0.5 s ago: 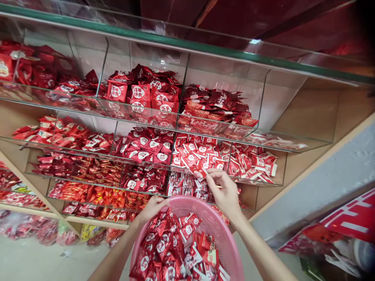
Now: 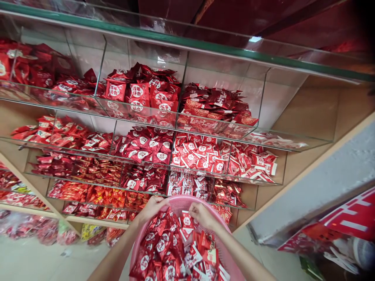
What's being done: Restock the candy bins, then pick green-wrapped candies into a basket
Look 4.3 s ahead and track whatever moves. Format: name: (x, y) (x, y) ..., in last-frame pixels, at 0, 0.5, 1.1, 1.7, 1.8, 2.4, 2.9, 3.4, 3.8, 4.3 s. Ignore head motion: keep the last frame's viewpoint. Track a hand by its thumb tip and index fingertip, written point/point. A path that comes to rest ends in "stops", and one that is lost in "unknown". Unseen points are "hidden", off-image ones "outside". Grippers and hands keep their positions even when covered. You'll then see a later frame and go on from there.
pink plastic basket: (185, 248) (184, 248) (184, 240) (184, 240) (184, 240) (185, 244) (183, 243) (185, 244) (185, 245) (184, 241)
red and white candy packet: hidden hidden hidden (215, 160) (214, 160) (207, 183) (178, 207) (177, 207) (185, 214) (184, 215)
right hand: (188, 211)/(190, 214) (197, 215)/(192, 217) (198, 197)/(192, 196) (220, 162)/(216, 161) (220, 162)/(218, 162) (215, 180)/(214, 182) (181, 199)/(183, 203) (184, 199)/(184, 203) (191, 206)/(192, 211) (197, 183)/(194, 183)

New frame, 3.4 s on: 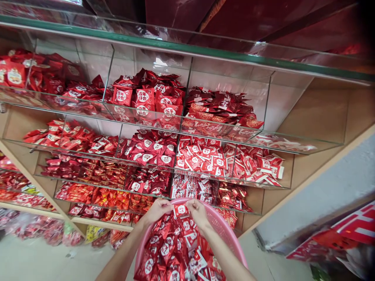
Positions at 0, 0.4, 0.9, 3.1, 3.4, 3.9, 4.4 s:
red and white candy packet: (181, 210) (190, 217) (188, 219) hidden hidden hidden hidden
right hand: (188, 202)/(189, 206) (195, 209)/(197, 214) (202, 186)/(199, 186) (202, 225)/(197, 228) (197, 212)/(195, 216) (206, 158)/(207, 165) (206, 158)/(206, 161)

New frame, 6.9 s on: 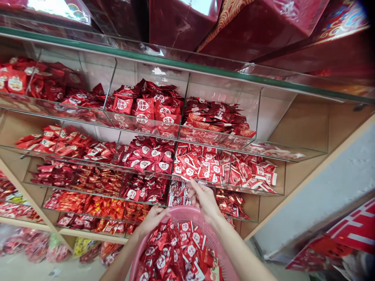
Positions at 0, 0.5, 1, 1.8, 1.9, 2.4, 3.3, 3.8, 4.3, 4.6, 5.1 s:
pink plastic basket: (184, 253) (184, 254) (186, 259) (188, 262) (188, 262) (189, 262) (186, 249) (185, 250) (185, 255) (187, 257) (188, 259)
red and white candy packet: (189, 173) (182, 201) (173, 227) (194, 226) (193, 228) (186, 228) (185, 227) (185, 228) hidden hidden hidden
red and white candy packet: hidden hidden hidden hidden hidden hidden (201, 172) (201, 176) (179, 219) (175, 225) (175, 223)
left hand: (169, 209)/(172, 216) (170, 209)/(171, 219) (172, 216)/(170, 220) (171, 213)/(166, 222) (171, 213)/(167, 222) (171, 213)/(166, 222) (170, 212)/(168, 221) (170, 212)/(166, 222) (170, 213)/(168, 222) (171, 217)/(171, 219) (171, 216)/(168, 219)
right hand: (191, 179)/(188, 186) (187, 206)/(189, 218) (180, 228)/(185, 236) (197, 223)/(203, 231) (197, 227)/(203, 233) (192, 241)/(200, 242) (199, 179)/(197, 177) (208, 175)/(204, 175) (185, 211)/(188, 218) (179, 217)/(181, 222) (182, 217)/(184, 222)

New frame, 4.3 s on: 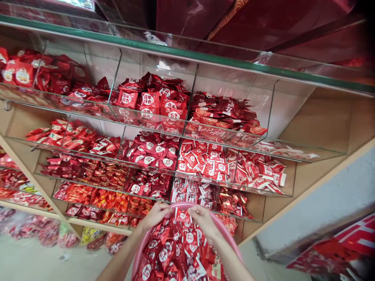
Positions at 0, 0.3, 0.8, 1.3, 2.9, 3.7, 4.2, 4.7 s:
pink plastic basket: (187, 251) (189, 252) (190, 254) (190, 254) (188, 248) (173, 251) (175, 245) hidden
red and white candy packet: (182, 215) (177, 220) (178, 219) (182, 217) (187, 221) hidden hidden hidden
left hand: (173, 208)/(170, 217) (174, 212)/(173, 214) (174, 212)/(171, 215) (174, 210)/(171, 215) (173, 206)/(172, 214) (177, 201)/(176, 208) (176, 203)/(172, 210) unknown
right hand: (188, 208)/(191, 214) (182, 213)/(184, 218) (185, 213)/(187, 218) (190, 212)/(191, 217) unknown

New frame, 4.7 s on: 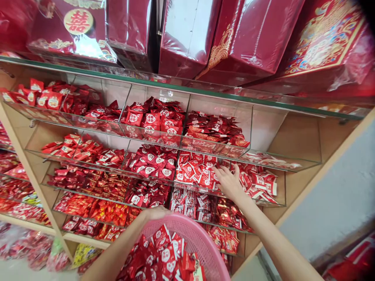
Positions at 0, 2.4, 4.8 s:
right hand: (223, 179)/(212, 168) (200, 171)/(198, 170) (211, 181)/(209, 181)

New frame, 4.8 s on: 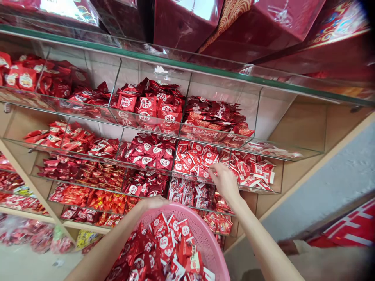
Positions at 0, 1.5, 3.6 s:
red and white candy packet: (206, 174) (184, 192) (170, 231)
right hand: (210, 171)/(208, 171) (191, 193)/(193, 196) (207, 168)/(205, 171)

